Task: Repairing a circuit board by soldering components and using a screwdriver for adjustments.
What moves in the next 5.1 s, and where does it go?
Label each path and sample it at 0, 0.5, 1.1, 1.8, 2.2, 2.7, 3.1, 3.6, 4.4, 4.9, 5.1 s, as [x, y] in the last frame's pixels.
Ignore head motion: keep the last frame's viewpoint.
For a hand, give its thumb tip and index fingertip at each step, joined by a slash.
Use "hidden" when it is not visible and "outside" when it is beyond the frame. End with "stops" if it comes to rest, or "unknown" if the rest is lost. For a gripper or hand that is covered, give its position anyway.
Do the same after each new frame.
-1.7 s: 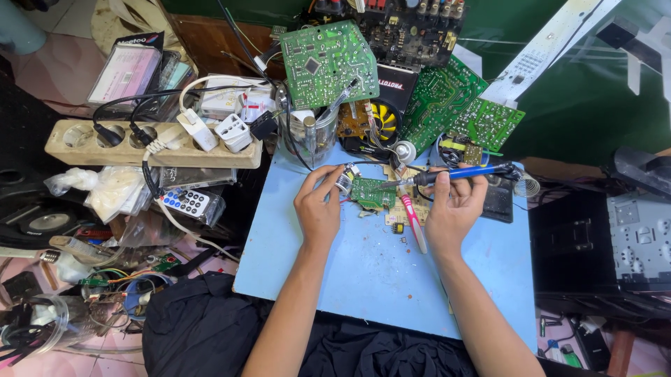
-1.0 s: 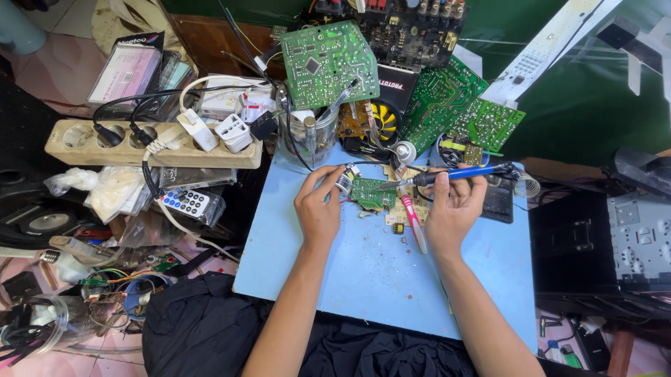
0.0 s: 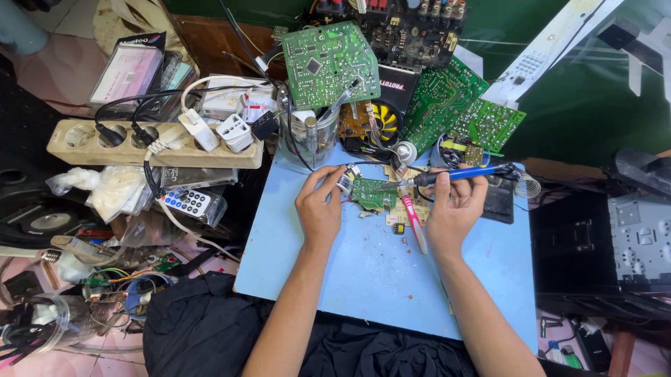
blue soldering iron: [454, 174] [455, 174] [462, 175] [469, 173] [472, 176] [472, 177] stops
small spool of solder wire: [345, 182] [344, 186] [349, 188] [333, 194] [352, 178] [351, 187] stops
left hand: [331, 182]/[343, 167] [335, 182]/[345, 165] [345, 189]/[351, 169] [327, 191]/[335, 175] [347, 190]/[360, 177] [345, 196]/[361, 189] stops
right hand: [444, 173]/[461, 166] [444, 173]/[463, 166] [454, 172]/[472, 166] [467, 168]/[468, 163] [476, 170]/[471, 168] stops

